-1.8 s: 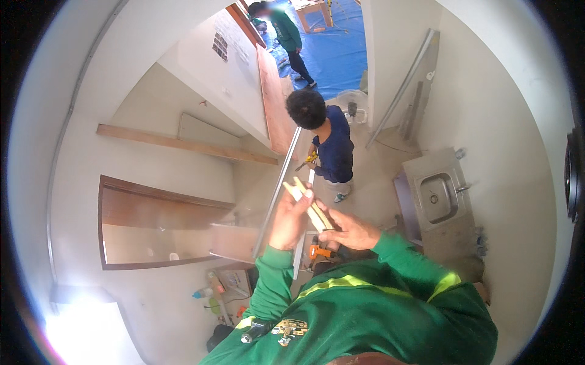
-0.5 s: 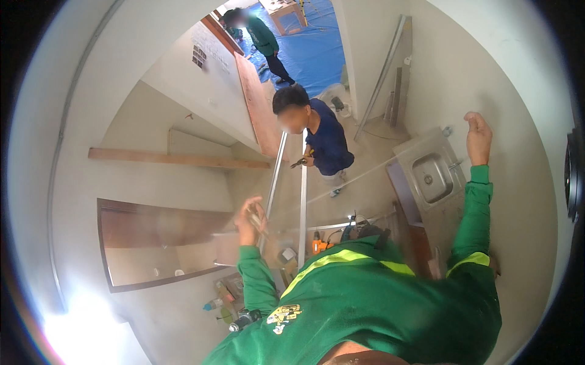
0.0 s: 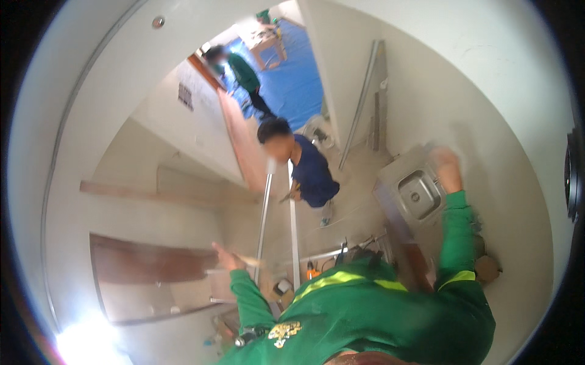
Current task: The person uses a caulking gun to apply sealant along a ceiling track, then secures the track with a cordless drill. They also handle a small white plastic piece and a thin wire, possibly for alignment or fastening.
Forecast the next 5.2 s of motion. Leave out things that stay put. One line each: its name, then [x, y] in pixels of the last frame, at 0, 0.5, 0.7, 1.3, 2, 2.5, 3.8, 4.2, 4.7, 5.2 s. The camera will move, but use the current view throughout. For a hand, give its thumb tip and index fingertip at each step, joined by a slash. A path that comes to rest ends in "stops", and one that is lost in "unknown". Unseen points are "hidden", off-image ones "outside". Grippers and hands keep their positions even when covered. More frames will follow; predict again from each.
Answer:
wooden string winder: [247, 261] [313, 231] [322, 239] hidden hidden [270, 241] [294, 250] [296, 251] [300, 251] [302, 249]
thin white string: [349, 215] [348, 239] [363, 229] [366, 211] [321, 200] [295, 194] [305, 212] [304, 209] [313, 206] [326, 218]
left hand: [217, 238]/[223, 240] [328, 193]/[335, 171] [342, 205]/[346, 195] [346, 196]/[346, 192] [310, 185]/[308, 182] [268, 195]/[276, 194] [299, 209]/[299, 205] [303, 209]/[304, 206] [308, 209]/[311, 206] [312, 206]/[316, 207]
right hand: [435, 156]/[432, 154] [334, 215]/[333, 217] [356, 202]/[349, 205] [357, 176]/[356, 185] [313, 183]/[309, 173] [319, 184]/[315, 182] [310, 209]/[307, 207] [308, 204]/[306, 205] [313, 204]/[314, 205] [319, 204]/[318, 202]

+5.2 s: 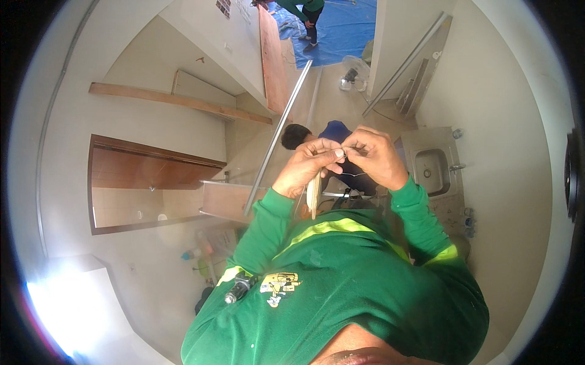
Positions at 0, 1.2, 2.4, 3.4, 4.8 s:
wooden string winder: [314, 193] [311, 194] [320, 195] [327, 194] [320, 191]
thin white string: [349, 169] [349, 168] [349, 168] [344, 145] [347, 148]
right hand: [347, 151]/[347, 149] [345, 150]/[342, 148] [346, 153]/[349, 148] [348, 145]/[348, 148] [356, 129]/[358, 127]

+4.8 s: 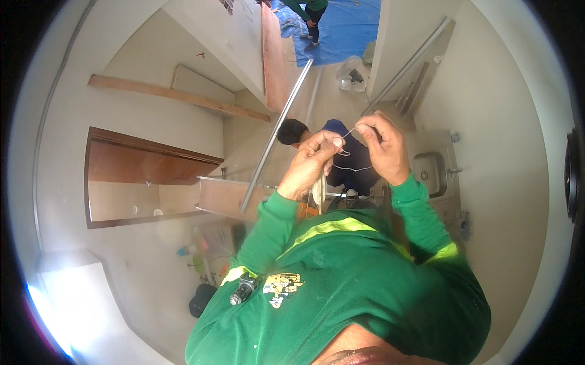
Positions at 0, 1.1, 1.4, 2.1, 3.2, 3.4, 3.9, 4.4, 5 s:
wooden string winder: [319, 189] [306, 189] [306, 187] [305, 184] [308, 190] [306, 185] [340, 167] [394, 136] [437, 111]
thin white string: [348, 146] [335, 149] [356, 167] [334, 159] [333, 142] [336, 135] [339, 151] [391, 172] [507, 22]
left hand: [339, 141]/[342, 143] [331, 141]/[332, 139] [337, 147]/[339, 146] [335, 145]/[338, 145] [317, 140]/[321, 144] [313, 135]/[317, 138] [335, 127]/[331, 134] [385, 71]/[371, 51] [448, 29]/[434, 14]
right hand: [358, 127]/[359, 126] [346, 148]/[345, 145] [345, 143]/[344, 139] [345, 143]/[345, 139] [351, 135]/[351, 140] [362, 132]/[363, 135] [347, 141]/[347, 137] unknown

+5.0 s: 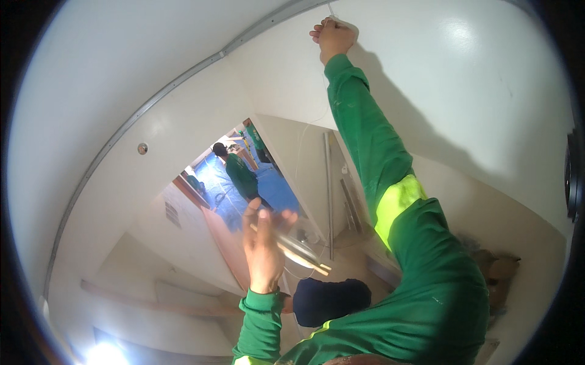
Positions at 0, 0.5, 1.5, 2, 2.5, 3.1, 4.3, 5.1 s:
wooden string winder: [294, 254] [265, 262] [222, 320] [202, 329] [198, 327] [200, 327] [199, 334] [204, 326]
thin white string: [302, 146] [284, 157] [219, 210] [189, 240] [186, 236] [186, 235] [185, 237] [200, 277]
left hand: [263, 213]/[261, 201] [236, 230]/[231, 220] [202, 292]/[192, 282] [180, 290]/[186, 291] [174, 291]/[180, 292] [172, 292]/[179, 294] [171, 294]/[172, 294] [160, 325]/[164, 309]
right hand: [328, 20]/[320, 23] [308, 5]/[306, 4] [244, 23]/[241, 26] [327, 26]/[320, 28] [326, 11]/[323, 11] [322, 10]/[319, 10] [319, 12]/[317, 10] [208, 237]/[198, 244]

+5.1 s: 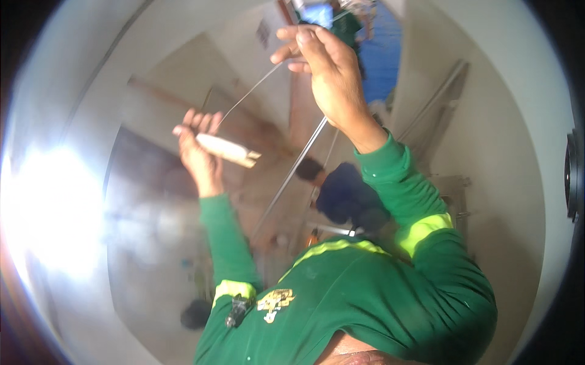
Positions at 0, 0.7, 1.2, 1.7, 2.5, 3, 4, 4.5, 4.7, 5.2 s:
wooden string winder: [225, 150] [251, 174] [248, 173] [246, 173] [241, 185] [246, 210] [192, 235] [182, 241] [186, 240] [191, 259]
thin white string: [256, 87] [329, 117] [317, 102] [319, 138] [298, 131] [283, 126] [221, 159] [209, 168] stops
left hand: [173, 130]/[192, 114] [242, 148]/[246, 138] [242, 135]/[231, 125] [255, 187]/[242, 163] [228, 179]/[233, 174] [251, 218]/[252, 202] [181, 235]/[181, 226] [168, 247]/[168, 235] [171, 245]/[174, 234] [176, 247]/[181, 236]
right hand: [303, 34]/[280, 41] [245, 171]/[243, 158] [237, 170]/[237, 154] [233, 176]/[242, 169] [266, 132]/[263, 147] [252, 143]/[250, 152] [210, 171]/[212, 177] [196, 179]/[198, 185] [188, 186]/[192, 193] [188, 186]/[192, 194]

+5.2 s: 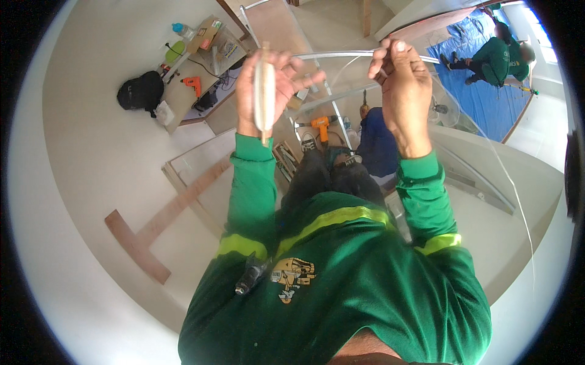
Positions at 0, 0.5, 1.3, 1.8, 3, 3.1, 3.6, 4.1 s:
wooden string winder: [264, 93] [269, 78] [177, 97] [156, 116] [148, 114] [147, 113] [182, 44] outside
thin white string: [471, 120] [472, 70] outside outside outside outside outside outside
left hand: [253, 53]/[281, 49] [278, 65]/[273, 53] [139, 95]/[157, 68] [120, 115]/[132, 94] [111, 111]/[122, 98] [113, 109]/[123, 96] [151, 43]/[163, 27] outside
right hand: [403, 43]/[384, 44] [413, 9]/[394, 6] outside outside outside outside outside outside

